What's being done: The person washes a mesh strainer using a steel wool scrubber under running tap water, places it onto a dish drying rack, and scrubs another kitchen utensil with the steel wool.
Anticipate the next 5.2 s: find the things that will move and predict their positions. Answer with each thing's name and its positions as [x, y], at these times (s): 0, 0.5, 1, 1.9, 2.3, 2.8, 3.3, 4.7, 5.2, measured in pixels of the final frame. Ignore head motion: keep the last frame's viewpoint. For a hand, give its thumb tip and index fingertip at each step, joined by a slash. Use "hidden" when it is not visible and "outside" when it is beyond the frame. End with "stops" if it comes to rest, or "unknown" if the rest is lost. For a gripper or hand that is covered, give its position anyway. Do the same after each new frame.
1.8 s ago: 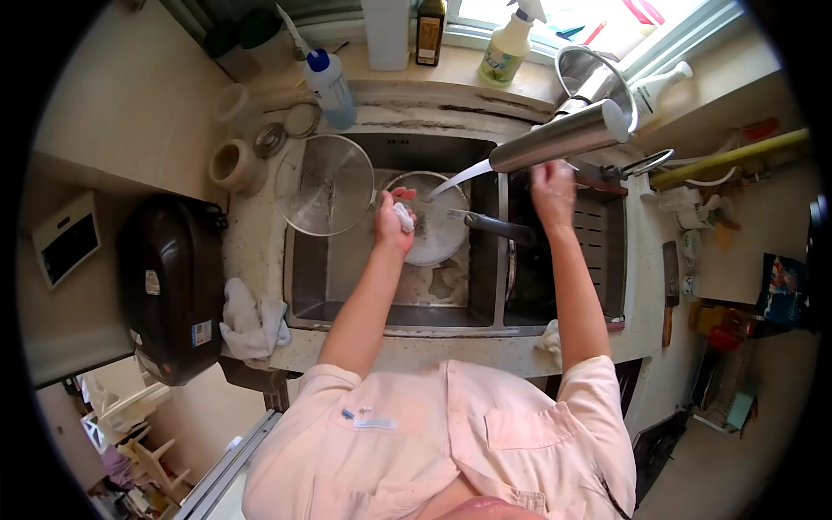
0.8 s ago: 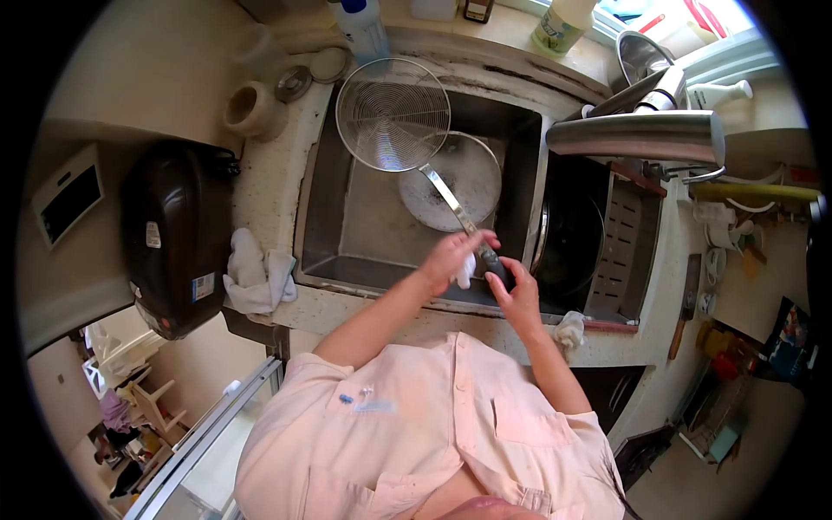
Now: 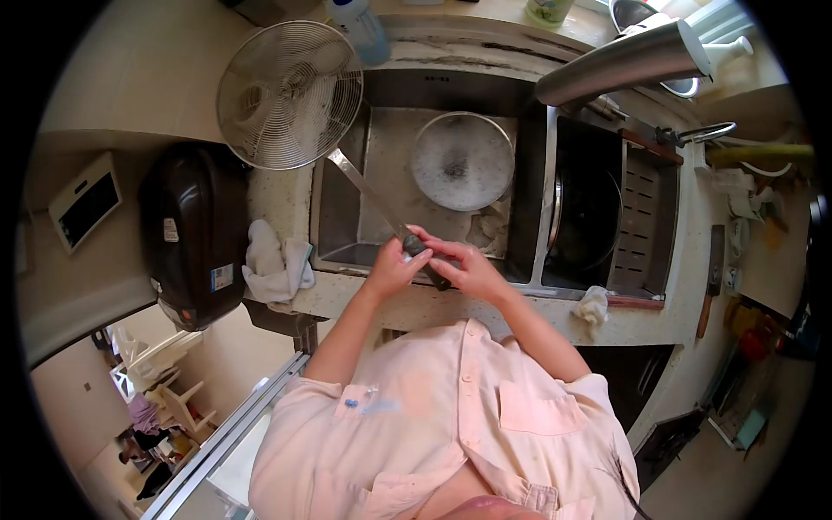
wire mesh strainer with dark handle: [293, 99] [392, 79] [435, 41] [442, 9] [455, 21] [476, 41] [441, 41] [466, 13] [498, 27]
steel wool scrubber: [455, 165] [451, 176] [418, 175] [414, 169] [437, 146] [455, 134] [475, 167] [457, 178] [413, 194]
small crumpled white wipe: [407, 257] [366, 257] hidden hidden hidden hidden hidden hidden hidden
left hand: [428, 253]/[426, 238] [386, 257]/[383, 237] [423, 229]/[424, 200] [414, 214]/[406, 208] [426, 230]/[417, 225] [429, 242]/[422, 237] [418, 227]/[414, 227] [422, 218]/[414, 217] [421, 237]/[410, 236]
right hand: [433, 264]/[428, 251] [445, 179]/[452, 162] [407, 183]/[420, 154] [401, 174]/[408, 164] [416, 155]/[429, 145] [429, 141]/[433, 141] [467, 163]/[481, 153] [460, 191]/[461, 166] [431, 206]/[413, 179]

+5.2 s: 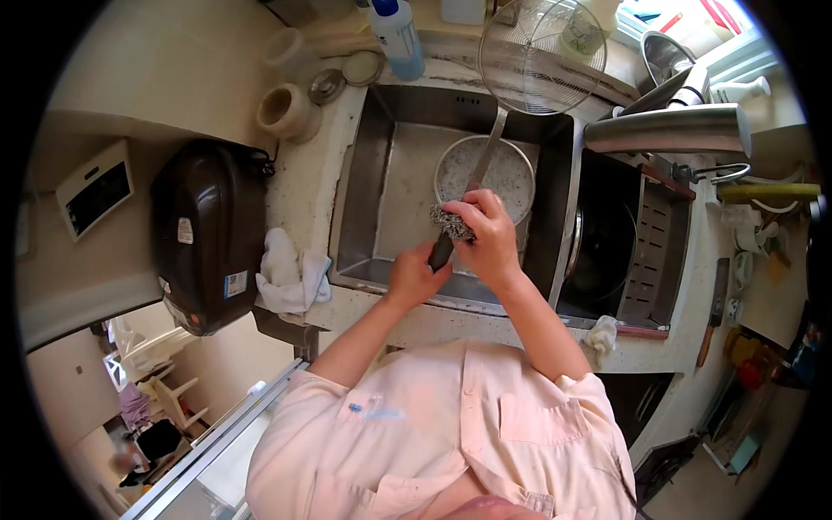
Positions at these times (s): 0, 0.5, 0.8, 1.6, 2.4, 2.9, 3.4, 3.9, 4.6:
wire mesh strainer with dark handle: [539, 57] [513, 43] [529, 43] [513, 20] [508, 44] [452, 47] [288, 92] [277, 317] [313, 341]
steel wool scrubber: [452, 222] [457, 224] [449, 229] [469, 207] [456, 202] [466, 211] [490, 245] [513, 228] [453, 262]
left hand: [447, 262]/[436, 259] [438, 262]/[430, 262] [441, 261]/[429, 258] [436, 250]/[422, 251] [423, 259]/[415, 253] [452, 257]/[433, 253] [445, 256]/[437, 220] [411, 240]/[382, 248] [422, 261]/[402, 287]
right hand: [464, 233]/[451, 206] [472, 235]/[459, 213] [476, 235]/[457, 216] [467, 215]/[467, 192] [440, 210]/[450, 194] [452, 197]/[453, 192] [484, 264]/[474, 245] [526, 222]/[528, 215] [463, 274]/[467, 267]

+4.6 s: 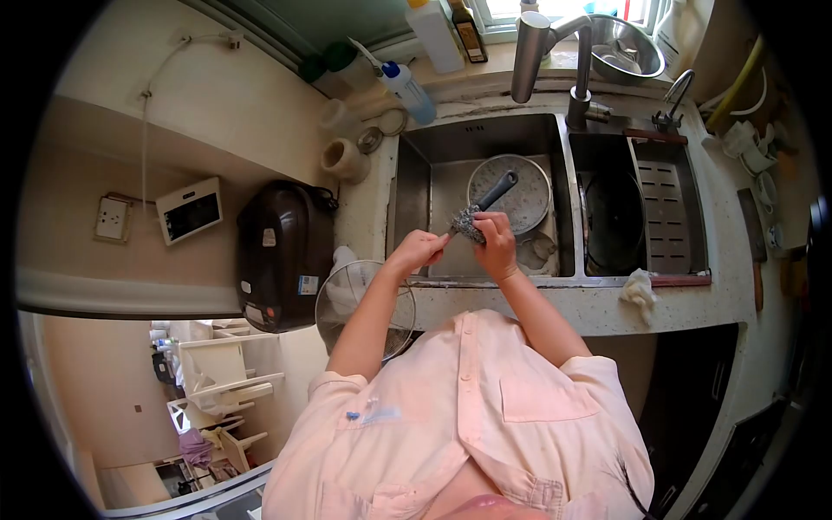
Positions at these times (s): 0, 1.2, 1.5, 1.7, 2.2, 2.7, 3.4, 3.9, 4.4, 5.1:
wire mesh strainer with dark handle: [368, 305] [365, 300] [369, 295] [368, 295] [365, 294] [371, 294] [361, 281] [360, 275] [356, 274] [350, 273]
steel wool scrubber: [469, 225] [463, 207] [442, 219] [462, 196] [476, 199] [466, 216] [488, 224] [462, 188] [460, 184] [489, 192]
left hand: [449, 233]/[437, 257] [447, 230]/[436, 250] [446, 223]/[437, 243] [448, 229]/[437, 249] [446, 229]/[435, 249] [449, 228]/[441, 245] [426, 195]/[419, 217] [443, 201]/[430, 223] [441, 201]/[427, 224] [426, 190]/[415, 215]
right hand: [481, 236]/[479, 224] [470, 213]/[465, 198] [462, 210]/[459, 200] [470, 206]/[471, 199] [488, 186]/[491, 181] [478, 222]/[470, 207] [490, 228]/[494, 216] [464, 195]/[462, 178] [464, 192]/[461, 179] [490, 195]/[491, 182]

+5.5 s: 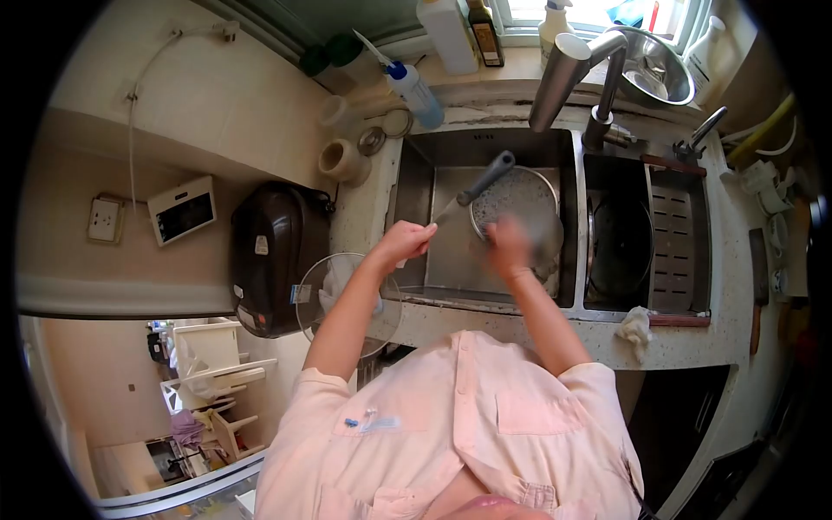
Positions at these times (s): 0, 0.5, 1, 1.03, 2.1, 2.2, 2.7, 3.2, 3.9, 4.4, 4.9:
wire mesh strainer with dark handle: [350, 302] [343, 302] [343, 296] [343, 295] [261, 223] [267, 240] [306, 290] [312, 290] [328, 295] [305, 277] [316, 91]
steel wool scrubber: [493, 231] [482, 202] [478, 215] [463, 223] [506, 256] [504, 263] [461, 230] [453, 208] [438, 234] [499, 201] [453, 247]
small crumpled white wipe: hidden hidden hidden hidden [384, 261] [380, 278] [415, 278] [424, 276] [430, 268] [412, 275] hidden
left hand: [437, 225]/[422, 249] [440, 238]/[422, 260] [444, 237]/[426, 257] [444, 238]/[426, 257] [405, 245]/[375, 224] [376, 241]/[393, 232] [396, 235]/[422, 240] [415, 240]/[432, 248] [397, 230]/[424, 233] [392, 235]/[418, 247] [423, 215]/[426, 209]
right hand: [496, 237]/[489, 223] [485, 208]/[487, 191] [481, 219]/[484, 206] [480, 221]/[483, 207] [504, 254]/[503, 242] [502, 253]/[497, 242] [459, 233]/[469, 220] [449, 209]/[463, 203] [450, 234]/[444, 220] [486, 208]/[489, 195] [437, 273]/[435, 237]

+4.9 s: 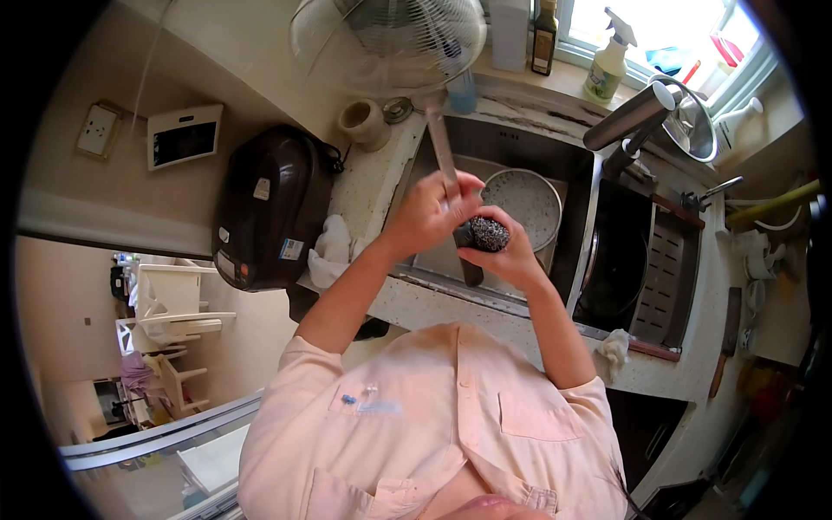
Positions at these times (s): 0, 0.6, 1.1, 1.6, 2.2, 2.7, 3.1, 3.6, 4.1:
wire mesh strainer with dark handle: [393, 39] [433, 70] [481, 101] [473, 102] [469, 72] [464, 54] [478, 103] [495, 86] [477, 85]
steel wool scrubber: [485, 234] [449, 247] [468, 240] [467, 244] [432, 232] [417, 229] [472, 158] [475, 182] [433, 214]
left hand: [473, 196]/[472, 190] [429, 248]/[437, 220] [416, 274]/[424, 241] [425, 276]/[428, 248] [423, 264]/[424, 234] [427, 255]/[427, 224] [430, 284]/[431, 254] [406, 296]/[426, 292] [411, 270]/[402, 263]
right hand: [463, 256]/[468, 220] [423, 259]/[434, 226] [451, 242]/[462, 223] [466, 248]/[465, 232] [435, 244]/[429, 220] [424, 236]/[416, 214] [465, 159]/[474, 147] [467, 165]/[468, 162] [429, 214]/[436, 204]

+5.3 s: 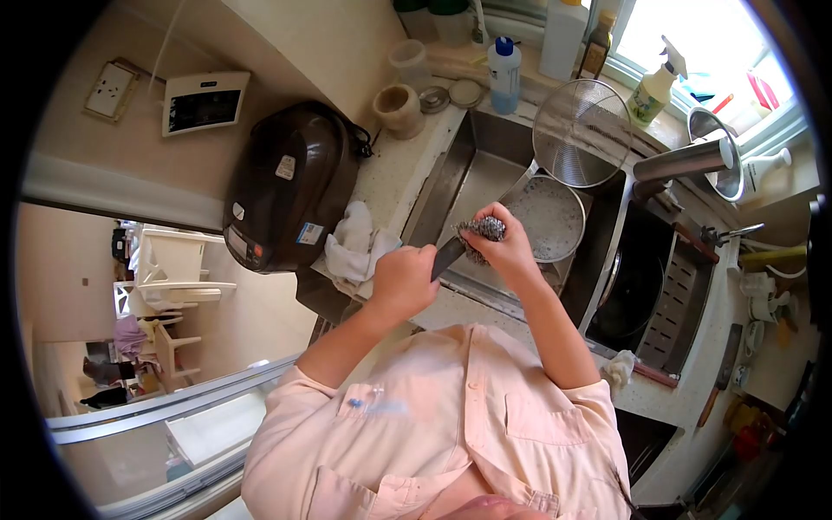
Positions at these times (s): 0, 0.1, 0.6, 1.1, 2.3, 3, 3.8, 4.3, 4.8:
wire mesh strainer with dark handle: [580, 134] [579, 141] [577, 144] [557, 129] [569, 146] [579, 170] [571, 151] [583, 173] [592, 181]
steel wool scrubber: [482, 235] [481, 233] [481, 231] [499, 237] [495, 242] [489, 246] [508, 250] [494, 249] [498, 255]
right hand: [464, 235]/[475, 224] [461, 231]/[475, 221] [461, 228]/[470, 216] [489, 230]/[493, 206] [489, 227]/[491, 216] [472, 236]/[474, 237] [524, 237]/[519, 233] [479, 248]/[484, 239] [484, 252]/[486, 244]

